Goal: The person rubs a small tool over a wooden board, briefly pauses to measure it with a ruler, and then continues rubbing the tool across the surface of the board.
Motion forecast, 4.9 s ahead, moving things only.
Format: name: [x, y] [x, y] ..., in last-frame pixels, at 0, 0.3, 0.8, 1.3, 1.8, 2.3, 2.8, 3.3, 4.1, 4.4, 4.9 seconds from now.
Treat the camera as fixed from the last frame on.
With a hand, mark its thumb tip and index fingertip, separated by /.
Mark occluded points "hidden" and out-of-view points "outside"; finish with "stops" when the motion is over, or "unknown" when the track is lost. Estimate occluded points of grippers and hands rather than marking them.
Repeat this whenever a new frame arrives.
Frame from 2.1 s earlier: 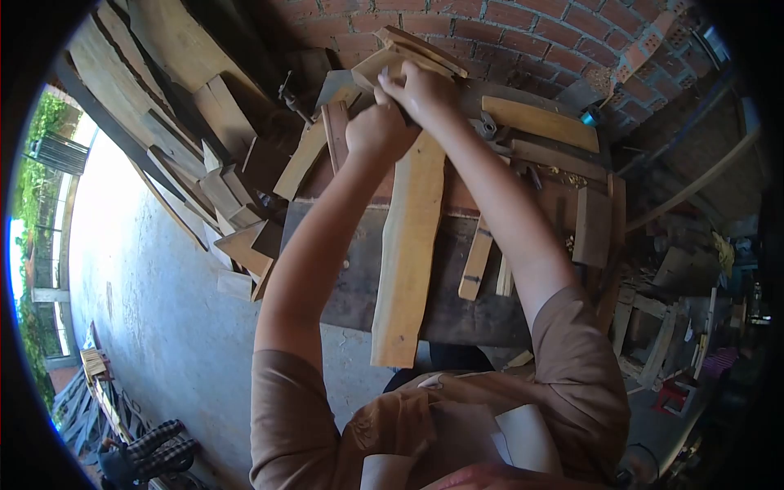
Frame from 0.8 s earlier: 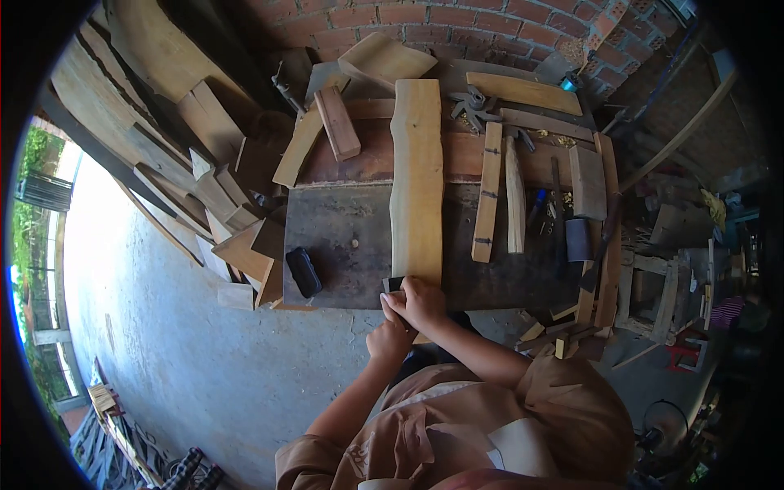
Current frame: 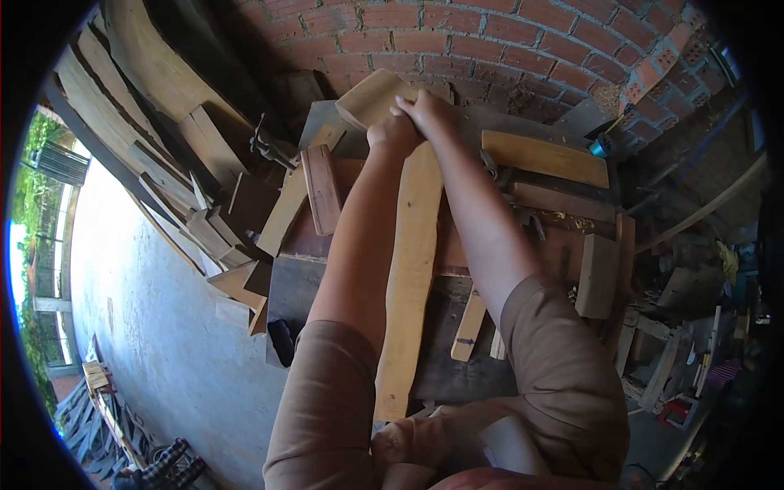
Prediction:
small dark hand plane: [408, 114] [381, 213] [364, 415] [380, 278] [386, 96] [370, 405] [391, 353] [421, 108] [389, 429] [394, 356] [432, 92]
left hand: [424, 134]/[392, 117] [403, 254]/[350, 206] [384, 436]/[346, 410] [399, 310]/[360, 273] [406, 120]/[361, 83] [386, 426]/[350, 398] [404, 379]/[370, 348] [431, 129]/[399, 102] [410, 445]/[371, 428] [410, 379]/[377, 357] [439, 106]/[413, 91]
right hand: [397, 104]/[420, 104] [363, 204]/[398, 196] [350, 420]/[373, 415] [368, 273]/[393, 274] [373, 77]/[404, 76] [356, 403]/[380, 397] [379, 350]/[397, 337] [408, 100]/[431, 101] [379, 433]/[397, 426] [385, 357]/[404, 353] [417, 73]/[442, 73]

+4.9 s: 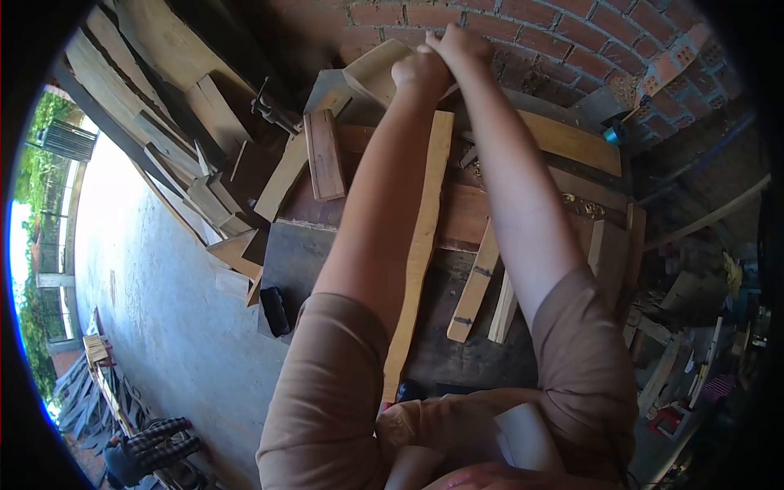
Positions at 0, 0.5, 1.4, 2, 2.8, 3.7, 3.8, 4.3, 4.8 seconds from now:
small dark hand plane: [441, 59] [374, 356] [404, 192] [376, 176] [367, 331] [344, 237] [345, 332] [360, 384] [412, 135]
left hand: [447, 71]/[421, 56] [398, 383]/[353, 348] [417, 223]/[381, 196] [400, 214]/[352, 178] [382, 358]/[348, 325] [372, 272]/[318, 224] [367, 357]/[324, 314] [378, 408]/[343, 379] [420, 164]/[395, 145]
right hand: [426, 39]/[452, 41] [361, 352]/[389, 347] [391, 186]/[415, 186] [359, 162]/[396, 158] [355, 327]/[379, 334] [318, 214]/[362, 202] [323, 319]/[360, 315] [349, 385]/[370, 386] [402, 129]/[424, 131]

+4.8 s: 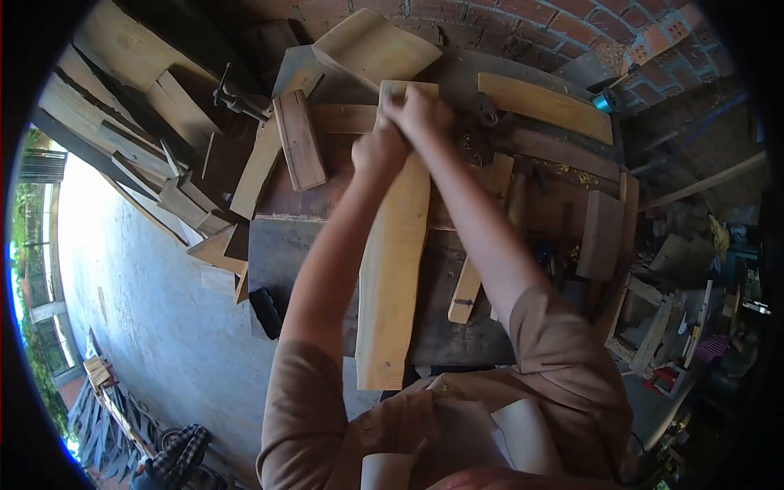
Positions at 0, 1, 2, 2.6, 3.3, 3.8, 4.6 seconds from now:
small dark hand plane: [396, 110] [386, 389] [427, 36] [365, 377] [380, 246] outside [353, 382]
left hand: [406, 142]/[377, 123] [403, 407]/[366, 385] [446, 51]/[403, 34] [386, 394]/[345, 372] [396, 278]/[361, 247] [427, 18]/outside [372, 401]/[334, 379]
right hand: [383, 105]/[408, 105] [374, 394]/[396, 395] [411, 10]/[440, 14] [356, 376]/[369, 355] [372, 243]/[392, 240] outside [342, 385]/[362, 382]

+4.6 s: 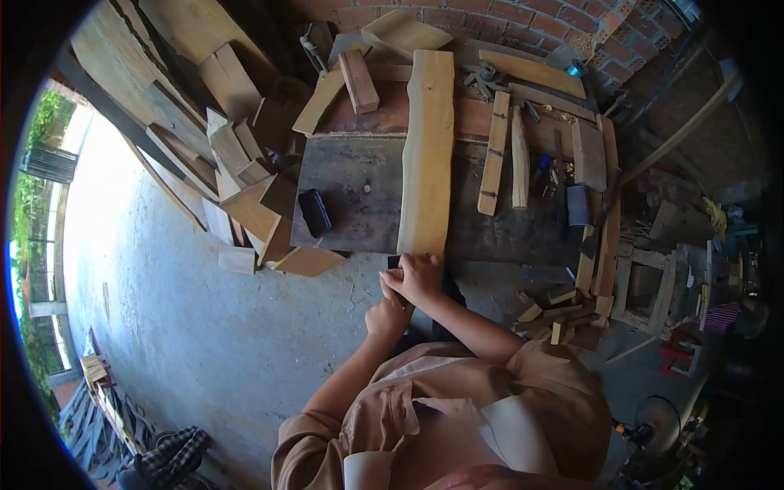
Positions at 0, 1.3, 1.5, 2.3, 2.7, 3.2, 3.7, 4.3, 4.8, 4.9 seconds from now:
small dark hand plane: [396, 273] [411, 198] [411, 283] [424, 70] [432, 24] [416, 267] [423, 228] outside [431, 233] [428, 264]
left hand: [413, 301]/[376, 276] [433, 224]/[392, 195] [432, 305]/[392, 282] [437, 89]/[409, 73] [447, 41]/[416, 27] [435, 293]/[397, 265] [443, 256]/[402, 229] [453, 6]/[426, 0] [446, 264]/[411, 231] [441, 296]/[408, 266]
right hand: [386, 273]/[406, 268] [400, 191]/[421, 184] [400, 280]/[421, 274] [414, 65]/[432, 68] [421, 15]/[438, 16] [405, 263]/[426, 259] [413, 224]/[432, 222] outside [421, 229]/[442, 226] [418, 265]/[439, 262]

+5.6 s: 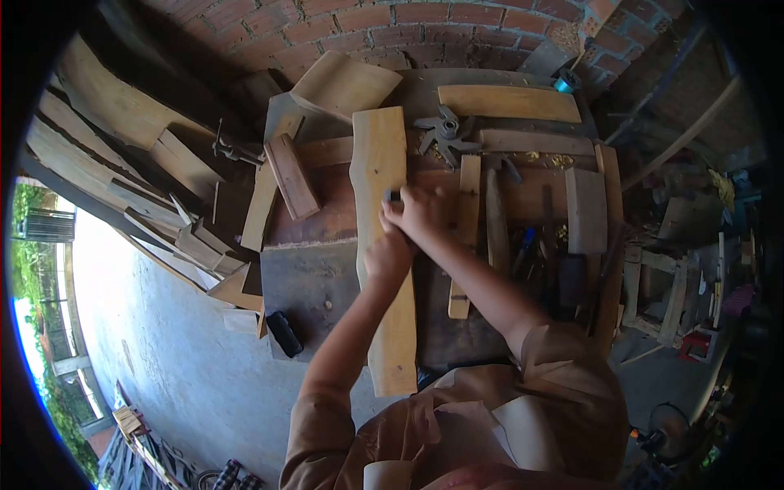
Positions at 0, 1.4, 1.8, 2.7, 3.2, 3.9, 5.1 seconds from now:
small dark hand plane: [396, 209] [380, 354] [367, 97] [375, 389] [369, 319] [331, 71] [373, 201]
left hand: [416, 239]/[376, 213] [408, 375]/[364, 355] [373, 109]/[355, 107] [395, 406]/[356, 389] [394, 342]/[353, 324] [352, 84]/[314, 85] [391, 229]/[355, 208]
right hand: [385, 206]/[404, 200] [371, 358]/[389, 353] [355, 88]/[374, 83] [363, 391]/[383, 385] [358, 319]/[378, 315] [316, 56]/[343, 46] [361, 200]/[381, 194]

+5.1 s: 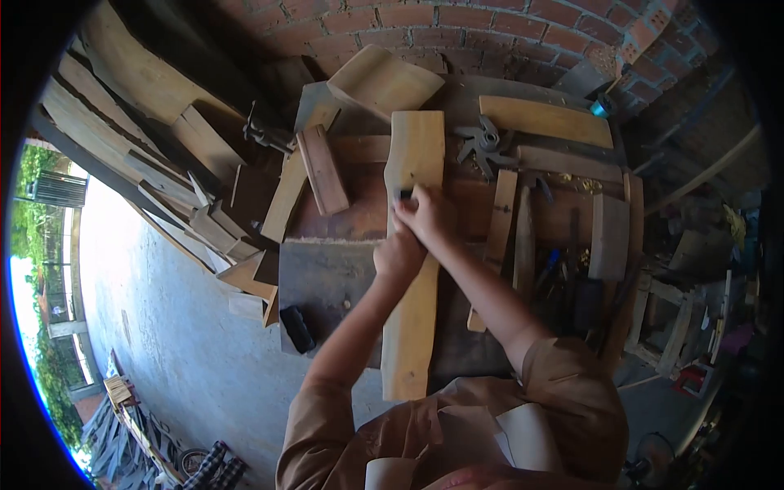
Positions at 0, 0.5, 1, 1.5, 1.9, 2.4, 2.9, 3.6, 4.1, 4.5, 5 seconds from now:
small dark hand plane: [407, 206] [410, 55] [394, 381] [406, 348] [410, 112] [418, 104] [409, 392] [428, 106] [419, 190] [392, 399] [399, 321]
left hand: [422, 236]/[387, 210] [434, 79]/[390, 66] [417, 401]/[381, 377] [426, 374]/[389, 351] [427, 135]/[398, 126] [444, 138]/[389, 105] [415, 414]/[388, 385] [441, 131]/[415, 112] [438, 226]/[394, 190] [411, 416]/[375, 396] [419, 345]/[381, 323]
right hand: [395, 203]/[415, 199] [391, 43]/[416, 42] [385, 378]/[406, 376] [396, 350]/[415, 347] [399, 109]/[420, 105] [394, 86]/[430, 84] [396, 392]/[417, 393] [414, 98]/[435, 99] [403, 179]/[433, 180] [382, 400]/[400, 399] [389, 320]/[409, 323]

